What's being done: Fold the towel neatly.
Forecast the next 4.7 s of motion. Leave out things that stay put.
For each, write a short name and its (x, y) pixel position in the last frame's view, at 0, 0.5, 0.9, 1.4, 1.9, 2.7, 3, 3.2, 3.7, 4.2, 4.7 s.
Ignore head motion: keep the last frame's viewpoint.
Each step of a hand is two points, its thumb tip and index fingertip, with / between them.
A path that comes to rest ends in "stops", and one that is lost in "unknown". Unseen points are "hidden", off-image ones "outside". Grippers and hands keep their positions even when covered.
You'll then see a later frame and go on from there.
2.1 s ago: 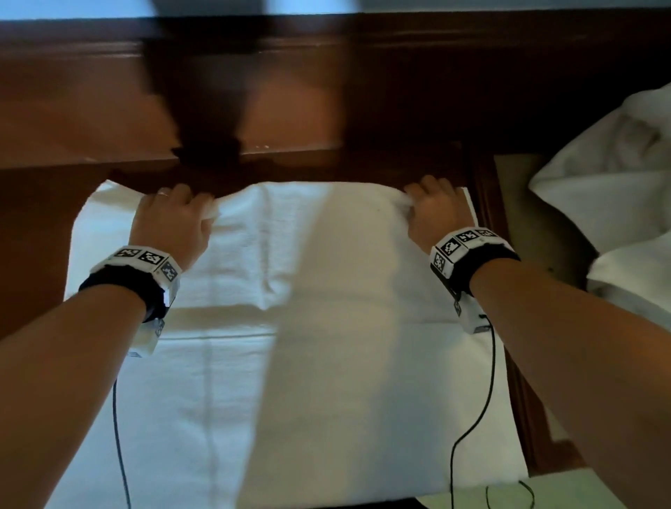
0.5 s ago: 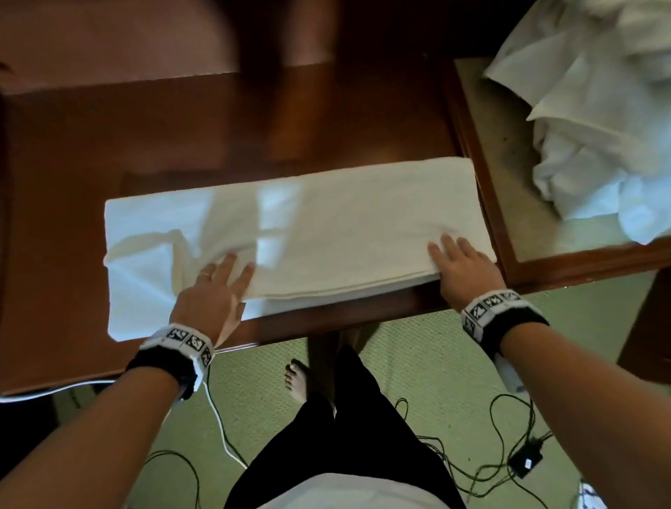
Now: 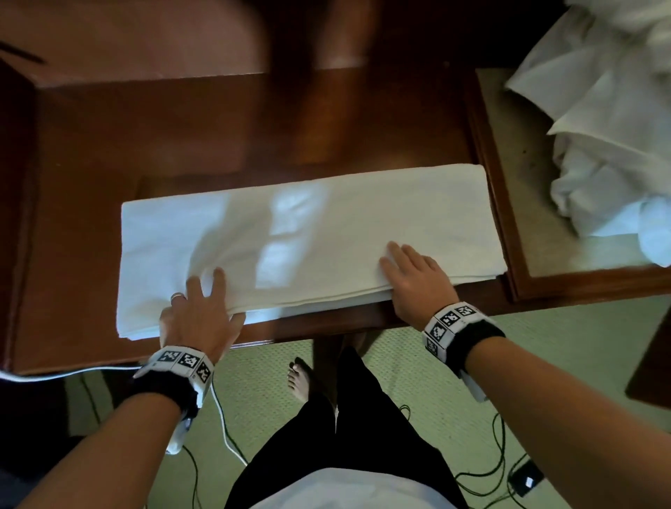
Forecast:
white hotel towel with gold lettering: (309, 244) (309, 251) (307, 253) (302, 256) (301, 256) (295, 247) (381, 166) (396, 146) (363, 199) (388, 186) (386, 201)
left hand: (240, 310)/(217, 268) (227, 339)/(240, 302) (256, 313)/(253, 292) (206, 284)/(177, 254) (311, 275)/(285, 237) (299, 260)/(273, 224) (299, 268)/(286, 235) (312, 271)/(303, 252) (267, 261)/(272, 207) (329, 238)/(331, 225) (316, 277)/(322, 263)
right hand: (407, 297)/(391, 268) (391, 302)/(381, 286) (355, 266)/(365, 268) (332, 289)/(336, 254) (421, 250)/(433, 218) (450, 223)/(460, 219) (522, 34)/(539, 29) (513, 17)/(529, 7) (369, 300)/(364, 278) (431, 258)/(428, 243) (435, 307)/(433, 287)

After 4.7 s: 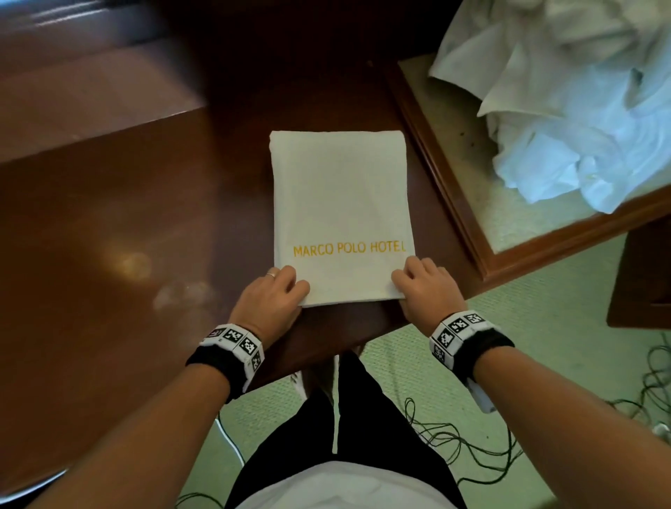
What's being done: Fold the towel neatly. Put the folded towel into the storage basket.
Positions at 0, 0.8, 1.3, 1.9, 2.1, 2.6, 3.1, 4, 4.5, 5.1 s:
white hotel towel with gold lettering: (341, 217) (340, 217) (342, 218) (344, 231) (355, 239) (531, 183) outside outside outside outside
left hand: (291, 309)/(293, 295) (291, 237)/(263, 209) (309, 202)/(284, 166) (314, 251)/(291, 253) (324, 241)/(309, 240) (518, 158)/(475, 157) outside outside outside outside
right hand: (414, 308)/(406, 290) (386, 239)/(399, 211) (374, 193)/(388, 164) (374, 255)/(388, 257) (386, 252)/(407, 248) (568, 200)/(590, 197) outside outside outside outside

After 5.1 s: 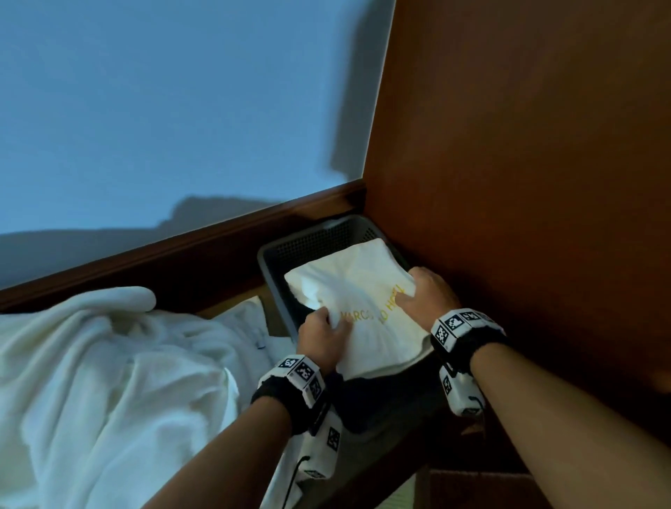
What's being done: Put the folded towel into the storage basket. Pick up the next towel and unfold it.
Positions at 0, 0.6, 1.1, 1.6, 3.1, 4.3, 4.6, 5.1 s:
white hotel towel with gold lettering: (362, 306) (356, 315) (356, 329) stops
left hand: (349, 316)/(337, 328) (338, 341)/(330, 349) (331, 328)/(324, 341) outside unknown
right hand: (397, 296)/(408, 292) (400, 310)/(406, 306) (377, 314)/(380, 317) (41, 396)/(57, 403) unknown

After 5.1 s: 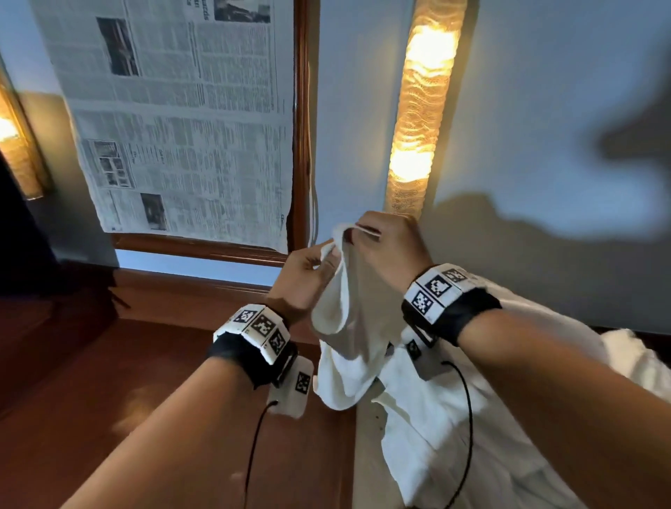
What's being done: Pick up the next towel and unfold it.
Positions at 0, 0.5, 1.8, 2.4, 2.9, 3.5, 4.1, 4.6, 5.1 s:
white hotel towel with gold lettering: (362, 325) (398, 318) (401, 348) (331, 398) (311, 426) (185, 440) outside outside outside
left hand: (338, 249)/(348, 272) (352, 222)/(361, 247) (412, 252)/(426, 271) (311, 278)/(324, 307) (304, 325)/(318, 346) (103, 316)/(118, 321) outside outside outside
right hand: (354, 233)/(357, 244) (455, 290)/(464, 310) (432, 252)/(444, 275) (449, 403)/(444, 417) (332, 344)/(347, 360) (276, 429)/(290, 432) outside (48, 497)/outside (4, 343)/(41, 370)

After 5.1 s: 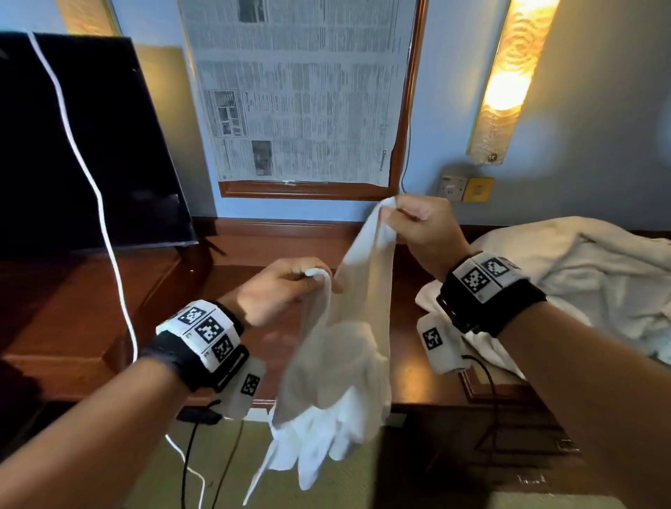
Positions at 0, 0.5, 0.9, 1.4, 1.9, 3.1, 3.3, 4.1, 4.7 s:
white hotel towel with gold lettering: (341, 362) (335, 334) (329, 342) (339, 362) (371, 342) (374, 342) (368, 338) (353, 339) (371, 336)
left hand: (326, 277)/(329, 291) (317, 217)/(325, 212) (327, 230)/(318, 212) (340, 242)/(356, 267) (362, 228)/(362, 250) (387, 247)/(384, 262) (382, 240)/(383, 251) (341, 222)/(336, 236) (401, 254)/(398, 263)
right hand: (384, 206)/(389, 228) (334, 206)/(331, 206) (328, 219)/(319, 207) (351, 246)/(360, 247) (392, 281)/(380, 304) (387, 267)/(385, 263) (383, 258)/(390, 257) (446, 411)/(454, 424) (421, 292)/(418, 276)

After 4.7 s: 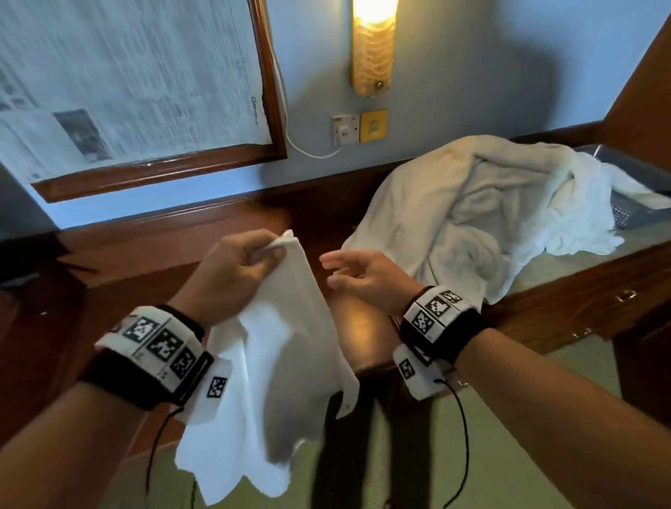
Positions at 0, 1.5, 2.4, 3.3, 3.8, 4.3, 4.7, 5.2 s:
white hotel towel with gold lettering: (273, 367) (292, 376) (274, 351) (225, 397) (207, 400) (222, 315) (251, 319) (242, 326)
left hand: (285, 248)/(287, 260) (281, 269)/(281, 280) (148, 387)/(140, 407) outside outside (40, 262)/(49, 255) (174, 301)/(150, 300) (194, 341)/(172, 332)
right hand: (327, 280)/(320, 260) (297, 305)/(283, 305) (326, 240)/(319, 230) (419, 278)/(422, 277) (393, 281)/(388, 273) (348, 207)/(347, 197) (313, 273)/(316, 262) (300, 302)/(303, 283)

